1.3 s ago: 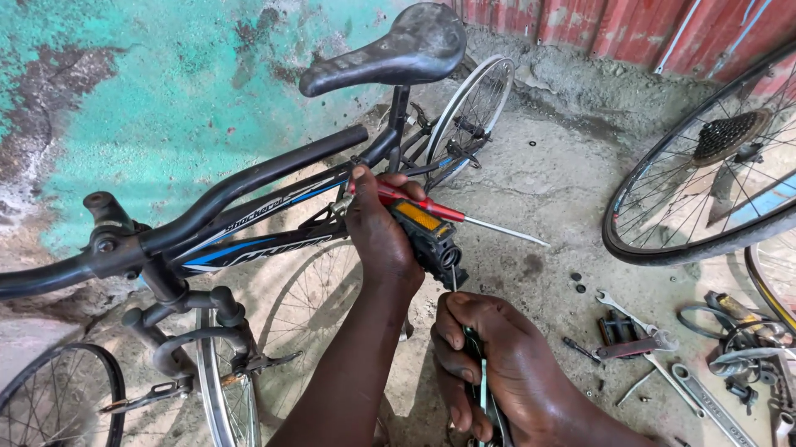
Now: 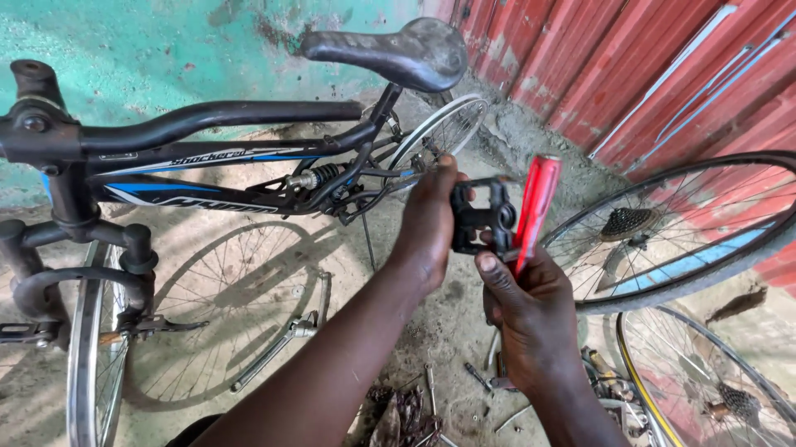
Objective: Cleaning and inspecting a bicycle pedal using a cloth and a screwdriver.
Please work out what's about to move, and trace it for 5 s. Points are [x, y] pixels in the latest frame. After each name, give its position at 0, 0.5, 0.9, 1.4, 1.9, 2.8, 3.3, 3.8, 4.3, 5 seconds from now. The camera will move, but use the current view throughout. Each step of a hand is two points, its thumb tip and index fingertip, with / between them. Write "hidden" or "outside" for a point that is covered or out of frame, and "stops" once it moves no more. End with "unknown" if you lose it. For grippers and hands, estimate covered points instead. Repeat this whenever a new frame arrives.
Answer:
black bicycle pedal with orange reflectors: [483, 217] [504, 191] [505, 198] [510, 201] [509, 198] [514, 201] [514, 202] [508, 201] [506, 204] [500, 210]
red-handled screwdriver: [525, 248] [534, 238] [561, 234] [561, 232] [561, 232] [568, 236] [570, 239] [568, 240] [565, 241] [557, 241]
left hand: [440, 160]/[462, 183] [516, 237]/[496, 164] [512, 245]/[504, 160] [514, 252]/[510, 160] [512, 251]/[511, 159] [517, 259]/[503, 165] [515, 258]/[503, 170] [528, 257]/[501, 162] [530, 255]/[496, 161] [517, 219]/[499, 170]
right hand: [487, 262]/[491, 240] [495, 253]/[506, 219] [538, 237]/[531, 223] [546, 238]/[538, 232] [544, 238]/[537, 238] [546, 240]/[534, 233] [545, 241]/[530, 236] [546, 242]/[533, 235] [548, 241]/[529, 235] [533, 240]/[523, 237]

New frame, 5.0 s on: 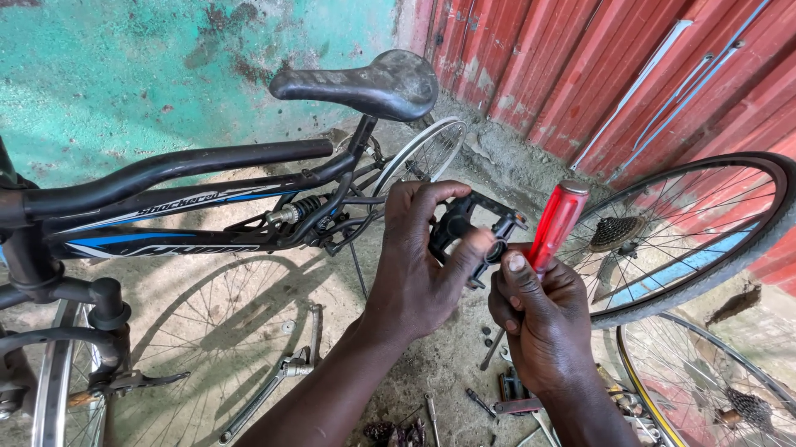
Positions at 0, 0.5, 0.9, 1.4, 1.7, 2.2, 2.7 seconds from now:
black bicycle pedal with orange reflectors: [475, 233] [484, 245] [459, 261] [426, 264] [432, 272] [432, 273] [442, 280]
red-handled screwdriver: [537, 261] [536, 263] [519, 272] [682, 323] [700, 349] [668, 330] [663, 310]
left hand: [490, 244]/[470, 194] [470, 228]/[465, 212] [438, 212]/[454, 221] [389, 218]/[387, 243] [404, 222]/[414, 236] [409, 225]/[416, 241] [423, 234]/[427, 247]
right hand: [513, 262]/[503, 258] [507, 262]/[500, 260] [484, 279]/[487, 268] [752, 296]/[683, 364] [654, 305]/[609, 362] [622, 282]/[586, 344] [608, 261]/[584, 319]

